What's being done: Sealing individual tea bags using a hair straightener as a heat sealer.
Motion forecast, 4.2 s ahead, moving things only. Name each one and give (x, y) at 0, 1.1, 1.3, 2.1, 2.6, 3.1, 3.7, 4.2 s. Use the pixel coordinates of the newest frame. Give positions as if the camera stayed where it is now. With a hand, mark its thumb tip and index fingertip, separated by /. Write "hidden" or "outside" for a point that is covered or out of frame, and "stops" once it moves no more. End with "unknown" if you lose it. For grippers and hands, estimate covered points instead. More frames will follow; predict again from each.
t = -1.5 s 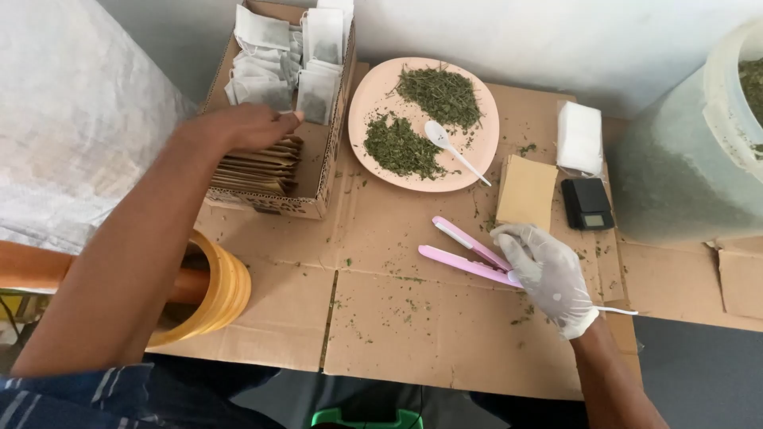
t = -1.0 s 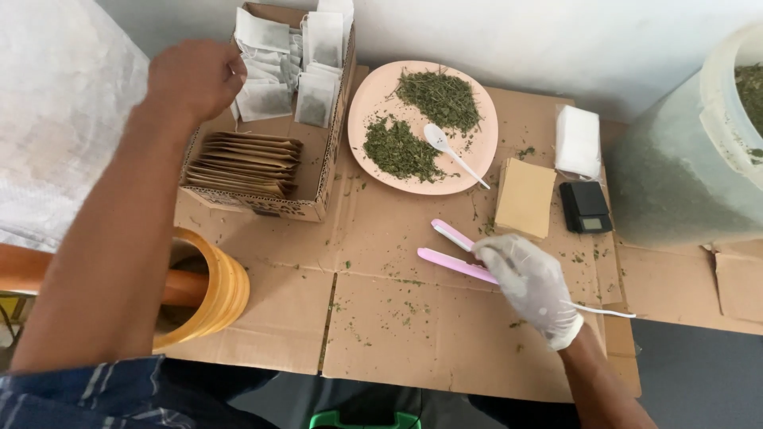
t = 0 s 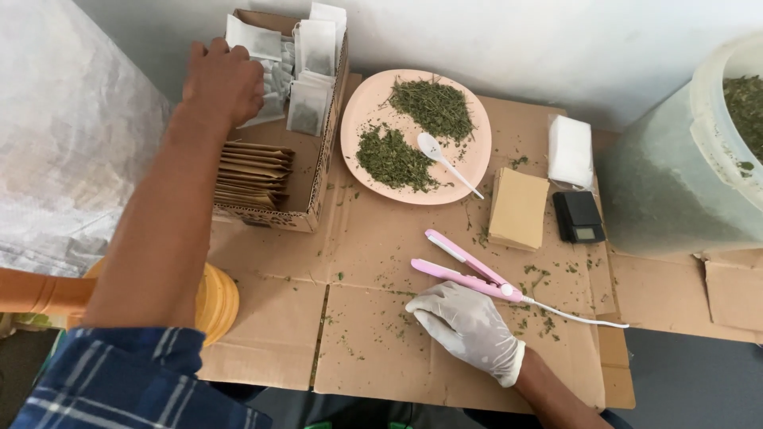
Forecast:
white filled tea bag: (265, 110) (441, 208) (447, 211) (441, 230) (442, 227) (430, 233) (402, 233) (415, 245)
left hand: (257, 96)/(252, 92) (443, 193)/(446, 193) (412, 155)/(414, 150) (391, 195)/(389, 192) (435, 254)/(442, 197) (421, 238)/(415, 182) (399, 239)/(396, 186) (411, 255)/(411, 201)
right hand: (421, 311)/(410, 309) (449, 228)/(461, 216) (471, 215)/(475, 207) (456, 221)/(457, 215) (458, 214)/(458, 208) (447, 228)/(448, 219) (467, 290)/(477, 257) (464, 283)/(474, 235)

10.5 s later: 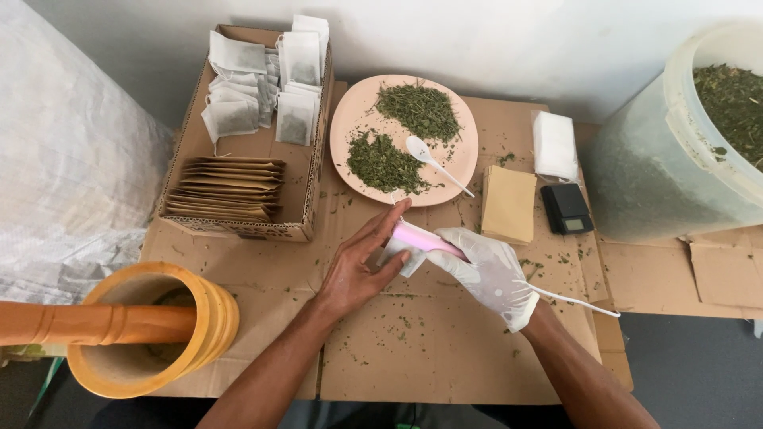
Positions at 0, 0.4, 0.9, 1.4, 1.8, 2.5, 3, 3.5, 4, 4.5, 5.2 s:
pink hair straightener: (438, 243) (439, 243) (441, 243) (440, 243) (440, 244) (440, 243) (442, 243) (458, 248) (484, 275) (480, 286) (480, 286)
white filled tea bag: (404, 249) (405, 249) (405, 249) (404, 249) (404, 249) (405, 250) (405, 252) (399, 243) (385, 232) stops
left hand: (405, 254)/(401, 201) (406, 253)/(403, 201) (405, 253)/(402, 201) (406, 255)/(402, 202) (407, 255)/(403, 202) (406, 255)/(403, 202) (405, 255)/(404, 202) (397, 248)/(390, 195) (382, 239)/(367, 184) stops
right hand: (431, 254)/(435, 233) (431, 253)/(435, 235) (431, 254)/(433, 236) (431, 253)/(431, 239) (430, 254)/(430, 242) (430, 254)/(430, 242) (431, 254)/(431, 242) (439, 254)/(441, 225) (458, 291)/(465, 251) (485, 248)/(491, 240) (511, 236)/(510, 219)

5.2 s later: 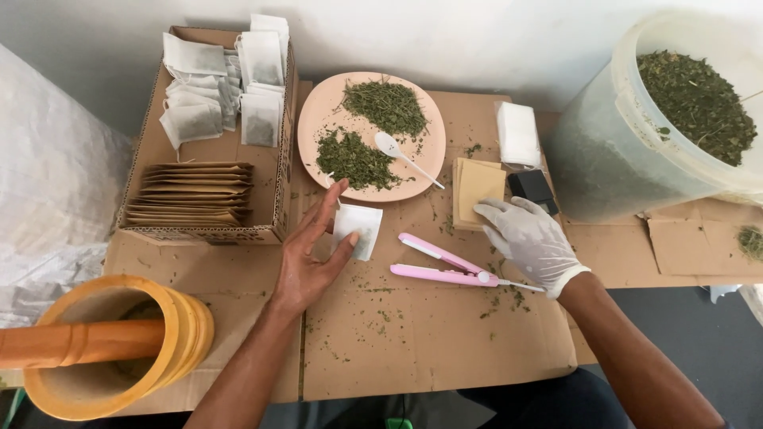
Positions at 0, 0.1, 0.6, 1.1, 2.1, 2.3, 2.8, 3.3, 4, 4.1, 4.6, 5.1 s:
white filled tea bag: (356, 230) (356, 231) (363, 236) (381, 256) (444, 205) (420, 239) (400, 247) (404, 260) (410, 277) (414, 275) (412, 275) hidden
brown paper envelope: (482, 192) (484, 191) (452, 183) (376, 273) (365, 256) (370, 264) (374, 268) (389, 257) (389, 265) (389, 265) (387, 269) (386, 274)
left hand: (355, 239)/(337, 184) (355, 239)/(337, 184) (360, 245)/(341, 186) (377, 263)/(370, 197) (352, 253)/(299, 179) (357, 258)/(308, 180) (367, 264)/(334, 187) (394, 284)/(399, 230) (392, 289)/(398, 239) (391, 291)/(399, 240) (393, 296)/(397, 221) (382, 287)/(395, 224)
right hand: (481, 224)/(479, 208) (486, 222)/(485, 212) (468, 179)/(466, 168) (395, 235)/(392, 227) (452, 200)/(438, 173) (431, 222)/(414, 214) (394, 261)/(386, 257) (388, 251)/(391, 253) (394, 244)/(404, 271) (403, 249)/(409, 267) (392, 260)/(400, 267) (389, 273)/(395, 251)

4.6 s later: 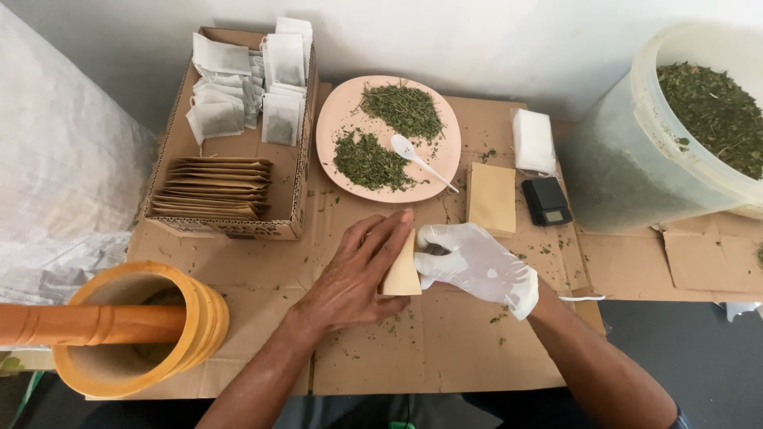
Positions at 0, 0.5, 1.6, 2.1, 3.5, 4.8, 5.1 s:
white filled tea bag: (426, 275) hidden hidden hidden (434, 218) (408, 227) (406, 233)
brown paper envelope: (402, 267) (401, 273) (409, 256) (410, 254) (397, 238) (380, 232) (380, 233)
left hand: (406, 295)/(413, 221) (394, 287)/(411, 224) (397, 282)/(402, 215) (399, 283)/(399, 230) (392, 274)/(381, 209) (376, 258)/(367, 203) (376, 254)/(366, 207)
right hand: (406, 260)/(414, 267) (403, 272)/(409, 251) (420, 260)/(396, 224) (441, 244)/(412, 218) (439, 227)/(462, 152) (412, 236)/(408, 228) (414, 248)/(409, 240)

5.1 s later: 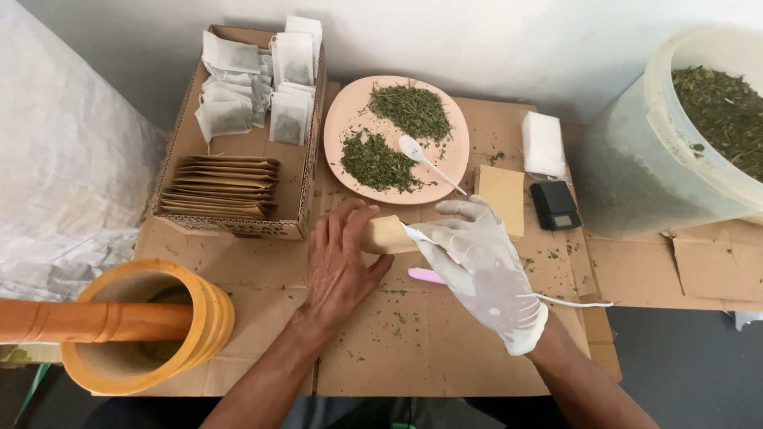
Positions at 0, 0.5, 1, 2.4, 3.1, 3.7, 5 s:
brown paper envelope: (387, 235) (383, 236) (379, 235) (415, 235) (407, 224) (396, 274) (404, 251)
left hand: (383, 256)/(374, 208) (383, 249)/(371, 214) (380, 246)/(367, 220) (386, 255)/(393, 240) (383, 244)/(387, 219) (406, 257)/(401, 261) (397, 258)/(400, 251)
right hand: (423, 250)/(418, 242) (414, 250)/(401, 235) (360, 253)/(353, 236) (443, 254)/(429, 233) (435, 228)/(440, 224) (414, 256)/(422, 255) (451, 280)/(464, 233)

